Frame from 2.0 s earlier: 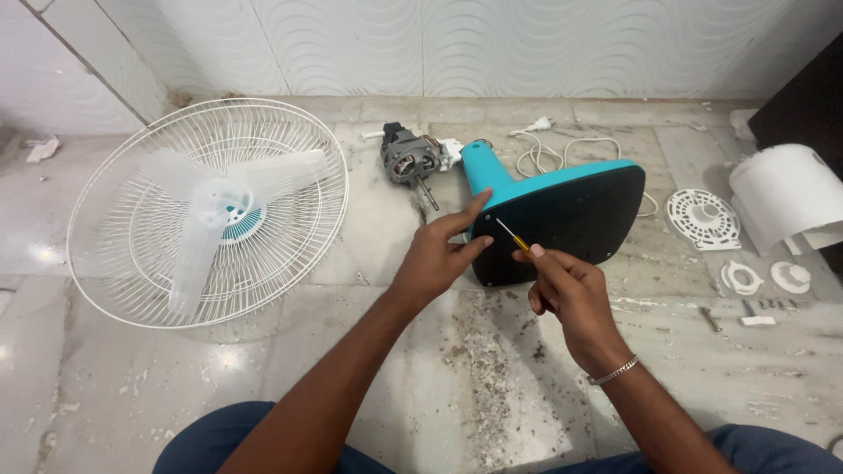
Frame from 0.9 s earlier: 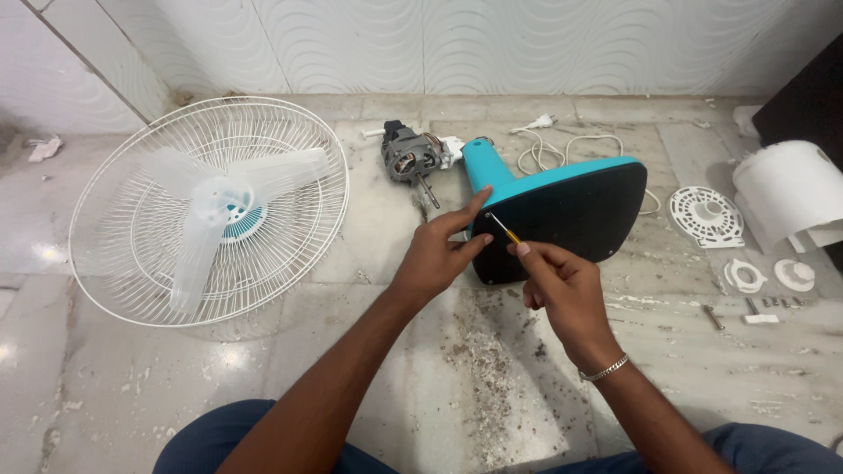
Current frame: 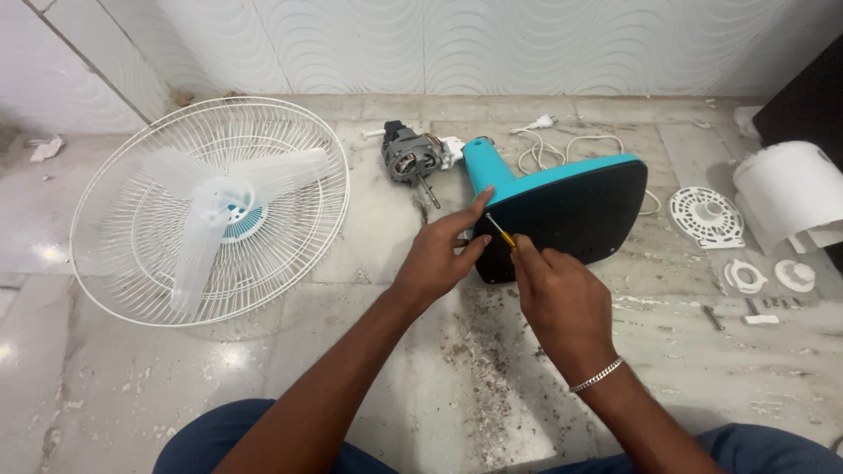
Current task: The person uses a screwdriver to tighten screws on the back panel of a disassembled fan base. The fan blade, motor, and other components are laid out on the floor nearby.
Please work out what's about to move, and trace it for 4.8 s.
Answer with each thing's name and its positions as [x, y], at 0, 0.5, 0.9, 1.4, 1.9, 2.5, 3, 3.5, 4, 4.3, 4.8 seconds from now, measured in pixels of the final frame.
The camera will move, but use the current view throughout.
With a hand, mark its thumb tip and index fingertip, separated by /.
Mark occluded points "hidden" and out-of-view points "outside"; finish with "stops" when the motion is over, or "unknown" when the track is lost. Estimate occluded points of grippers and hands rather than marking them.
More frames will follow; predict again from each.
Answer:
yellow-handled screwdriver: [510, 241] [515, 241] [509, 244] [512, 241] [514, 236] [515, 239] [512, 238] [529, 250] [515, 243] [512, 243] [523, 248]
right hand: [516, 259]/[520, 239] [521, 251]/[521, 252] [517, 256]/[507, 269] [526, 246]/[506, 258] [535, 242]/[510, 257] [532, 245]/[510, 258] [516, 250]/[516, 235] [531, 255]/[530, 250] [523, 252]/[516, 256] [527, 249]/[503, 265] [522, 264]/[527, 239]

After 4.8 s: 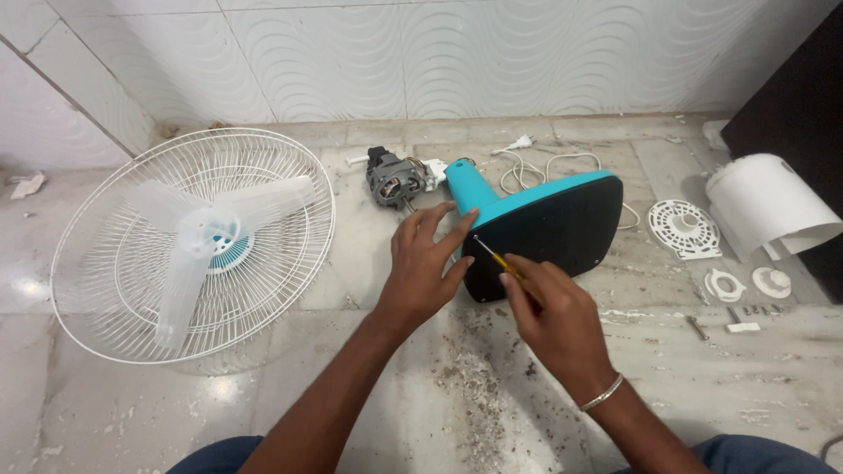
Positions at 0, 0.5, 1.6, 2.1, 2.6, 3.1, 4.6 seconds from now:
yellow-handled screwdriver: [506, 267] [595, 199] [637, 207] [530, 258] [505, 275] [496, 270] [517, 269]
left hand: [467, 262]/[474, 214] [468, 241]/[449, 226] [459, 250]/[460, 198] [474, 257]/[469, 209] [476, 259]/[470, 213] stops
right hand: [506, 283]/[510, 259] [598, 218]/[595, 203] [630, 215]/[636, 209] [526, 271]/[530, 248] [501, 284]/[503, 268] [495, 285]/[497, 261] [514, 279]/[522, 261]

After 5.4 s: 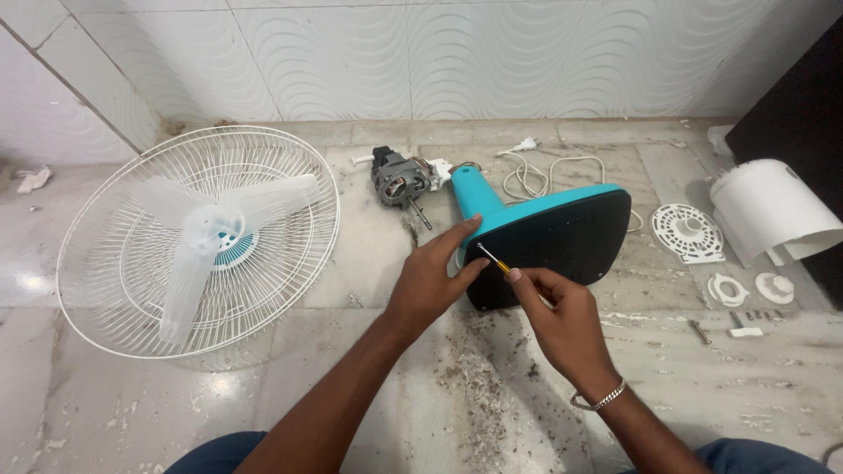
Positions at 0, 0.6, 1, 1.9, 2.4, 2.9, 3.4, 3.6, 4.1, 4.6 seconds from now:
right hand: [515, 276]/[510, 274] [501, 286]/[508, 268] [519, 282]/[524, 269] [509, 282]/[510, 278] [511, 281]/[513, 278] [507, 283]/[511, 278] [500, 289]/[504, 266] [512, 281]/[517, 263] [505, 280]/[510, 275] [503, 282]/[506, 276]

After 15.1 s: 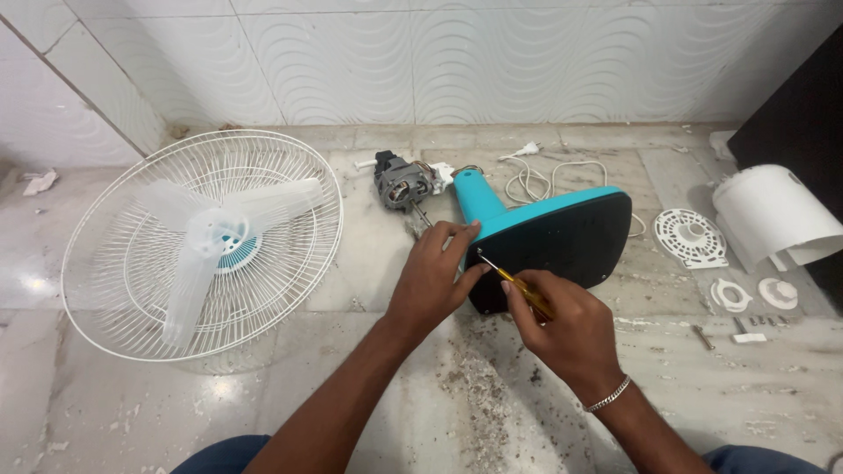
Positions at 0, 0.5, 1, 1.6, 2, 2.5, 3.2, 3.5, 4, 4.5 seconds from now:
right hand: [508, 289]/[520, 278] [506, 288]/[518, 281] [507, 287]/[517, 276] [517, 283]/[515, 268] [509, 287]/[519, 274] [508, 288]/[511, 286] [505, 289]/[512, 284] [506, 288]/[515, 273] [514, 284]/[507, 265] [504, 288]/[514, 280]

